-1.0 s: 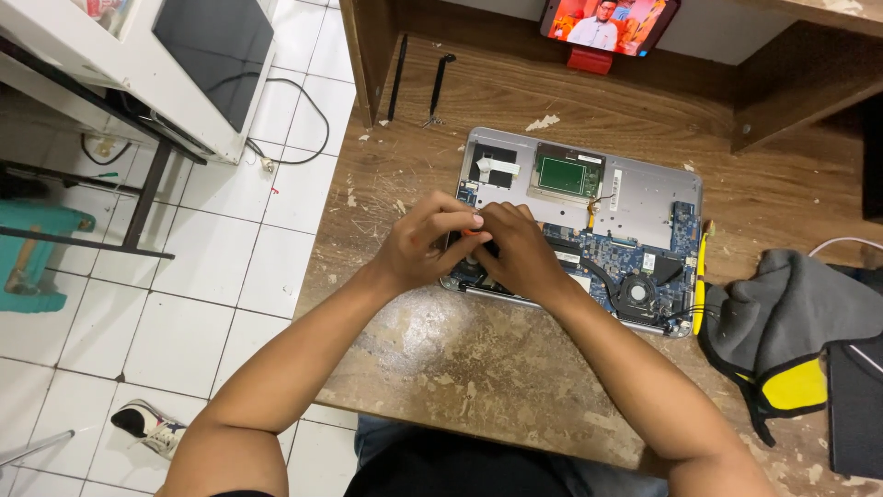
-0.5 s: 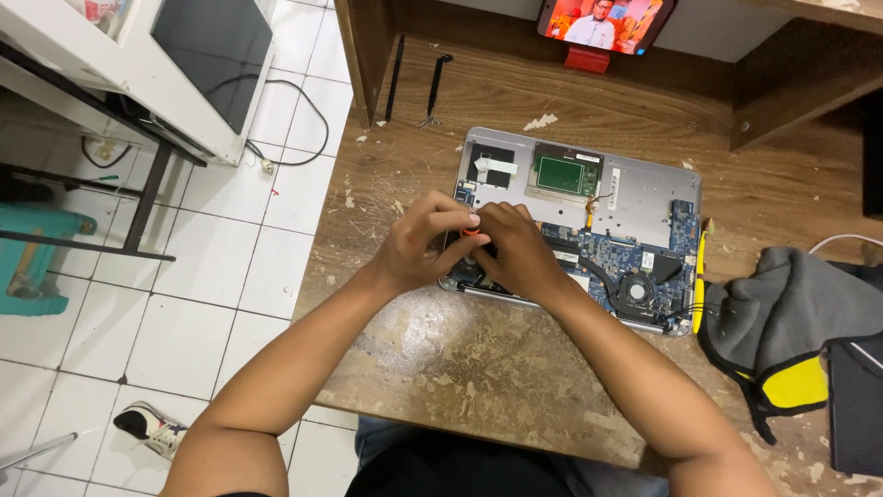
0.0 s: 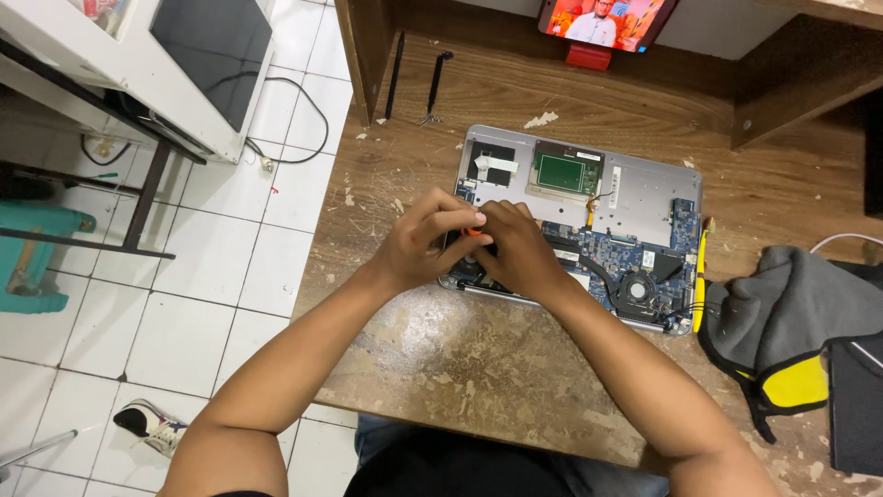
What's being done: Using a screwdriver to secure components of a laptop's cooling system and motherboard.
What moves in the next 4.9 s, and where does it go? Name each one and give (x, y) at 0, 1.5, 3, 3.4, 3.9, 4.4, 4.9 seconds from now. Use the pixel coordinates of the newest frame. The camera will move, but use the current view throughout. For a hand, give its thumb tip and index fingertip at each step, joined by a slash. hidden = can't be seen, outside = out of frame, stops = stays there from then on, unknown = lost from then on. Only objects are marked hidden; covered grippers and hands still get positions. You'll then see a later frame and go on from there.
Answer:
orange-handled screwdriver: (473, 231) (476, 226) (473, 222) (476, 232) (479, 252) (484, 245) (483, 245)
left hand: (482, 237)/(481, 222) (482, 232)/(489, 214) (483, 235)/(484, 215) (484, 235)/(487, 221) (497, 256)/(494, 240) (494, 254)/(498, 238) (494, 252)/(503, 236)
right hand: (470, 243)/(470, 232) (469, 244)/(468, 230) (467, 245)/(464, 226) (470, 244)/(469, 231) (470, 271)/(472, 257) (467, 269)/(466, 254) (467, 270)/(466, 251)

